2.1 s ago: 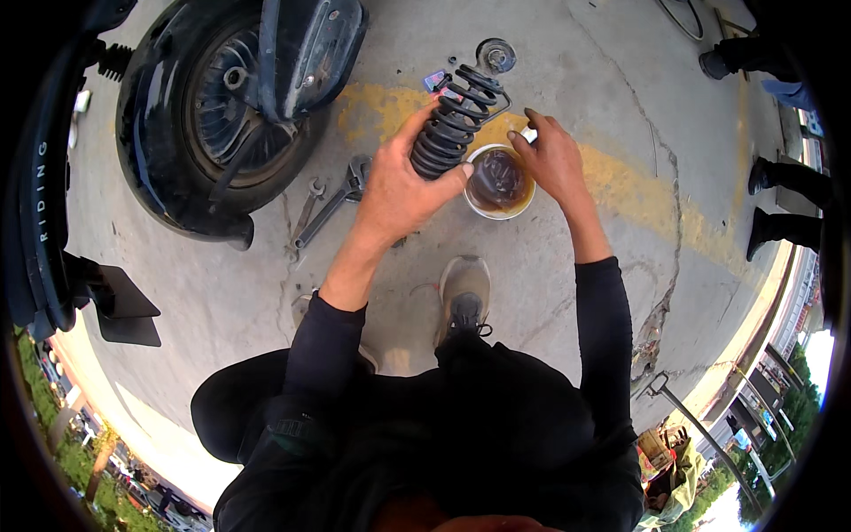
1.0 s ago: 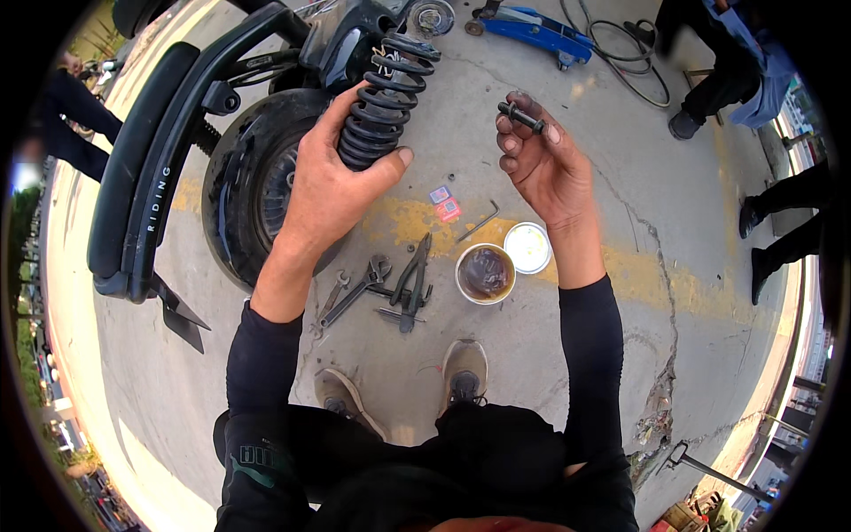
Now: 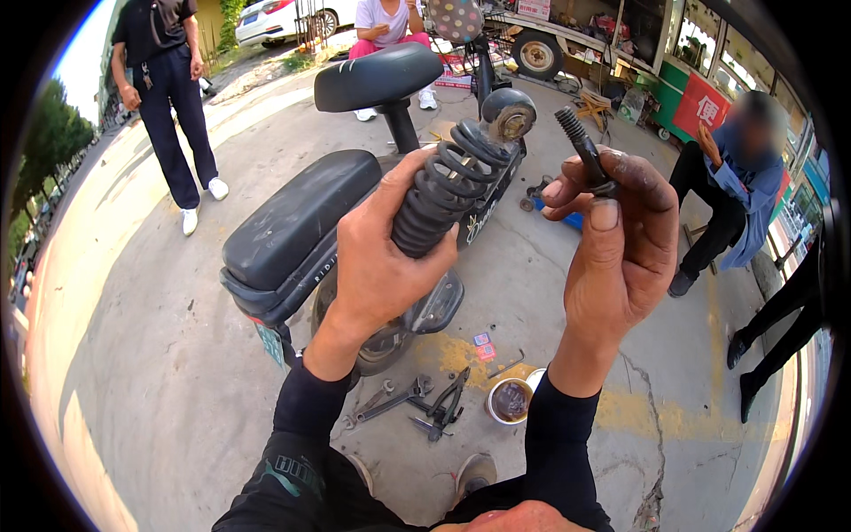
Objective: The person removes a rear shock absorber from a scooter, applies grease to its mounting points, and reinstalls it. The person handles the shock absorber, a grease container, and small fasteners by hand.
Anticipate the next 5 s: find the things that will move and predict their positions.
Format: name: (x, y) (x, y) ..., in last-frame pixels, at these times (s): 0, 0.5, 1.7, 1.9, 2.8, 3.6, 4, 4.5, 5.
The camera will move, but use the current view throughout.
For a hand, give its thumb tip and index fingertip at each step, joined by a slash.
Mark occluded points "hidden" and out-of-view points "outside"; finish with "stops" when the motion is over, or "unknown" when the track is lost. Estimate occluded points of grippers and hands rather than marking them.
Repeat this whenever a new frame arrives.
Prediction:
black coil-spring shock absorber: (452, 180) (455, 179) (429, 208) (434, 218) (468, 286) (459, 271) (453, 276) (441, 278) (444, 264)
dark threaded mounting bolt: (585, 150) (548, 155) (546, 209) (546, 202) (567, 288) (556, 266) (556, 263) (542, 264) (545, 257)
left hand: (447, 226)/(431, 148) (443, 223)/(422, 141) (391, 215)/(397, 162) (405, 221)/(411, 169) (455, 268)/(483, 234) (449, 268)/(470, 215) (445, 269)/(460, 214) (421, 253)/(442, 221) (410, 240)/(441, 224)
right hand: (598, 204)/(612, 154) (552, 210)/(568, 169) (543, 237)/(551, 196) (518, 263)/(579, 150) (555, 356)/(558, 257) (535, 336)/(548, 228) (526, 339)/(559, 247) (515, 342)/(539, 264) (526, 307)/(553, 246)

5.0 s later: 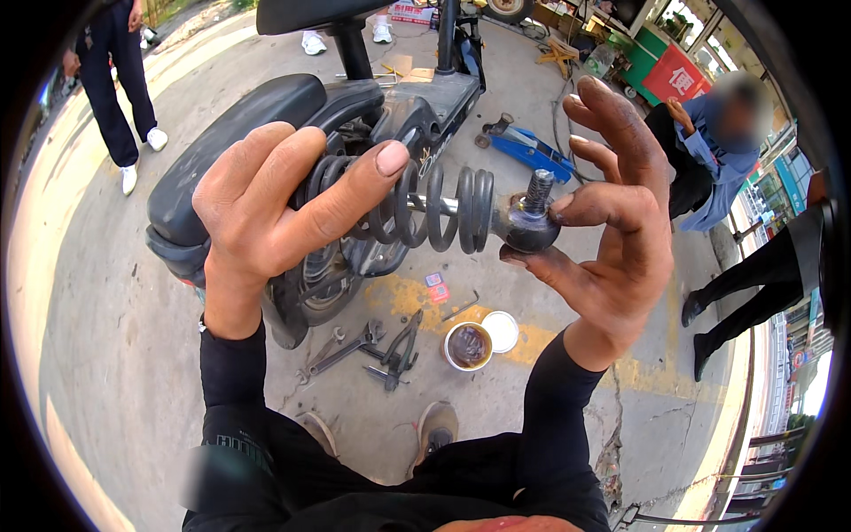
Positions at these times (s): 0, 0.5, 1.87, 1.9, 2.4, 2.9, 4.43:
black coil-spring shock absorber: (403, 202) (400, 237) (394, 171) (392, 171) (396, 173) (399, 159) (445, 162)
dark threaded mounting bolt: (536, 199) (551, 255) (511, 139) (510, 139) (512, 128) (514, 120) (505, 88)
left hand: (358, 173)/(402, 149) (362, 175)/(407, 186) (350, 165)/(390, 111) (350, 166)/(390, 110) (352, 162)/(398, 121) (364, 168)/(408, 100) (455, 230)/(452, 151)
right hand: (506, 258)/(552, 187) (498, 340)/(514, 251) (478, 198)/(522, 141) (475, 196)/(523, 136) (503, 200)/(494, 150) (513, 173)/(491, 154) (504, 193)/(488, 96)

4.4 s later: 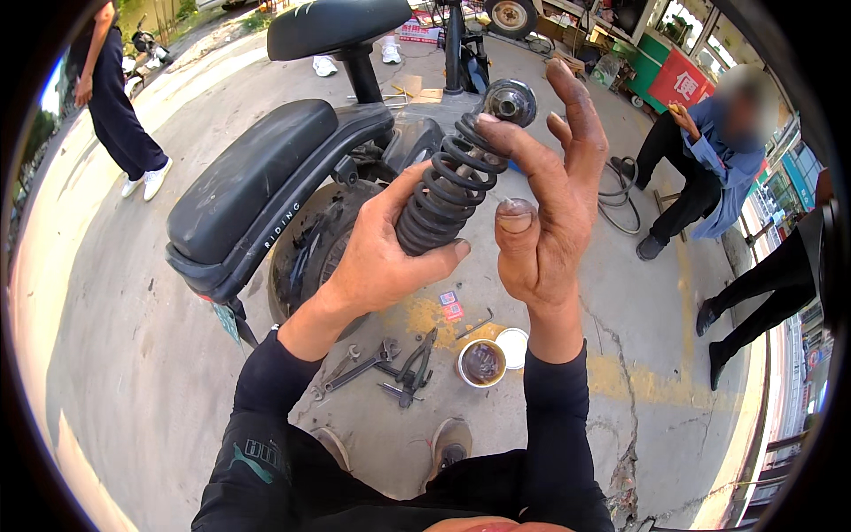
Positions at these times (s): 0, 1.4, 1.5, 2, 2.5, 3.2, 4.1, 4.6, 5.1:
black coil-spring shock absorber: (453, 180) (463, 152) (414, 141) hidden hidden (428, 132) (409, 129) (412, 127) (431, 136)
dark threaded mounting bolt: (508, 105) (465, 49) (460, 44) hidden hidden (434, 57) (424, 50) hidden hidden
left hand: (464, 245)/(460, 168) (461, 219)/(448, 133) (431, 191)/(403, 119) (478, 155)/(460, 109) (420, 157)/(410, 125) (450, 181)/(429, 137) (422, 171)/(412, 133) (436, 184)/(432, 151) (423, 131)/(452, 146)
right hand: (504, 209)/(490, 116) (510, 135)/(520, 108) (393, 149)/(463, 77) (330, 189)/(419, 103) unknown

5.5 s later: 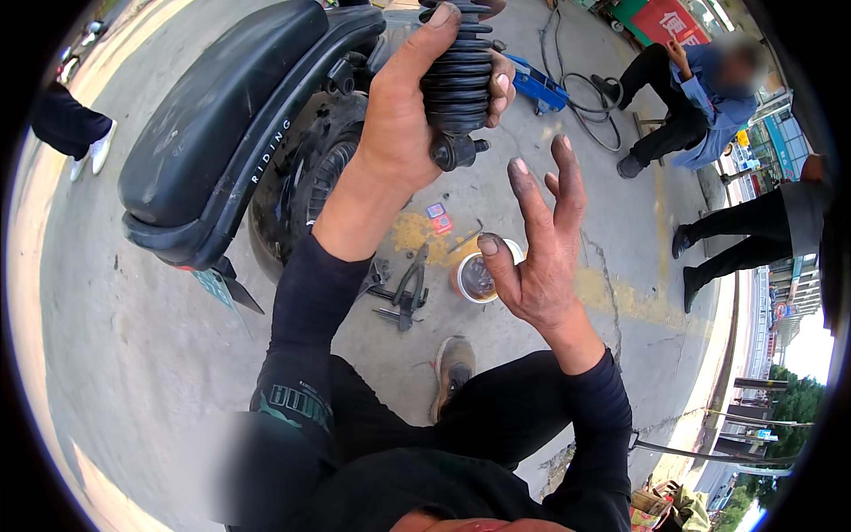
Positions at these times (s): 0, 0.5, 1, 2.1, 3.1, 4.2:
black coil-spring shock absorber: (456, 56) (469, 66) (456, 71) (454, 60) (486, 71) (480, 80)
left hand: (424, 11)/(498, 35) (392, 8)/(525, 8) (376, 19)/(529, 1) (440, 54)/(497, 28) (507, 112)/(517, 52) (505, 118)/(501, 65)
right hand: (480, 235)/(507, 165) (456, 246)/(486, 170) (480, 232)/(534, 155) (438, 257)/(488, 165) (545, 191)/(486, 166) (558, 184)/(479, 163)

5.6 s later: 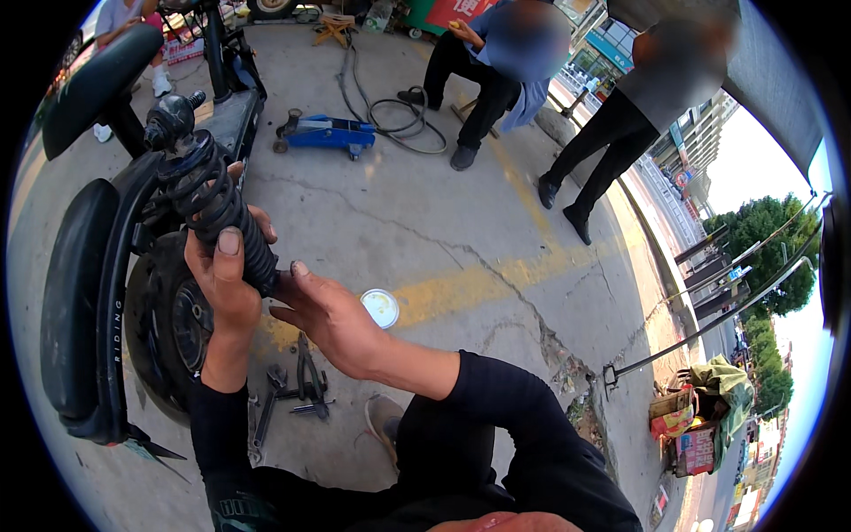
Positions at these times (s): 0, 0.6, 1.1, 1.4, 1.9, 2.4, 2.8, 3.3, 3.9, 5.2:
black coil-spring shock absorber: (213, 202) (250, 198) (265, 201) (247, 197) (303, 257) (282, 262) (318, 281) (287, 208) (252, 210) (190, 259)
dark threaded mounting bolt: (189, 104) (240, 132) (255, 142) (237, 116) (321, 183) (306, 185) (299, 157) (291, 123) (230, 167) (178, 220)
left hand: (226, 231)/(228, 173) (270, 232)/(262, 206) (294, 228)/(278, 206) (256, 227)/(272, 193) (279, 286)/(335, 271) (265, 280)/(322, 265) (287, 287)/(344, 287) (267, 204)/(300, 212) (272, 231)/(241, 224) (209, 275)/(176, 256)
right hand: (301, 259)/(261, 270) (305, 260)/(272, 273) (327, 240)/(286, 252) (339, 274)/(326, 207) (295, 271)/(322, 167) (313, 241)/(326, 156) (461, 188)/(358, 166) (274, 267)/(299, 185) (240, 205)/(246, 210) (177, 261)/(178, 244)

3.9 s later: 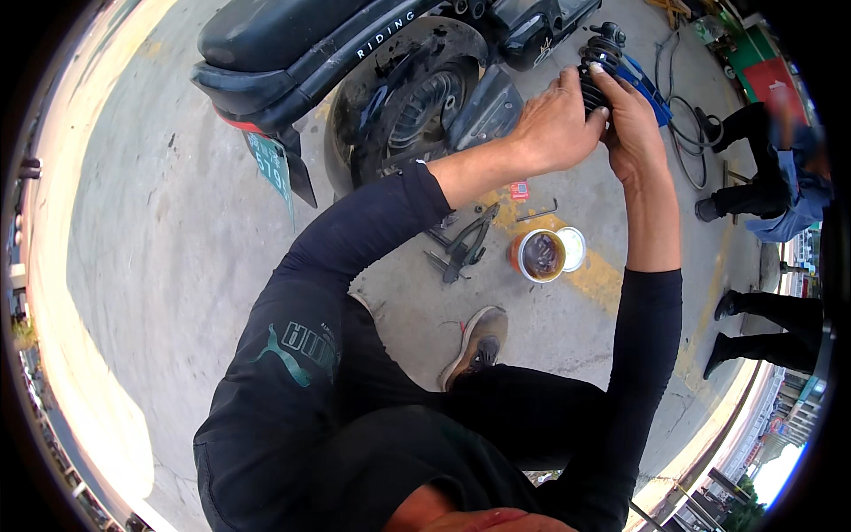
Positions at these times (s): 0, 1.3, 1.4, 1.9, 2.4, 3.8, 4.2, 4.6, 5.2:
black coil-spring shock absorber: (597, 80) (495, 58) (494, 60) (493, 58) (489, 53) (489, 45) (497, 49) (508, 51) (530, 57)
dark threaded mounting bolt: (606, 32) (510, 20) (509, 21) (511, 21) (504, 16) (500, 14) (520, 22) (536, 29) (566, 44)
left hand: (604, 113)/(570, 79) (502, 86)/(475, 45) (506, 87)/(473, 45) (505, 83)/(477, 41) (501, 79)/(472, 40) (500, 69)/(478, 44) (503, 76)/(483, 40) (513, 70)/(486, 11) (531, 84)/(515, 32)
right hand: (597, 67)/(586, 73) (487, 46)/(492, 37) (486, 45)/(490, 36) (495, 42)/(499, 30) (507, 26)/(513, 15) (504, 22)/(513, 10) (516, 27)/(518, 24) (552, 30)/(549, 30) (574, 51)/(569, 44)

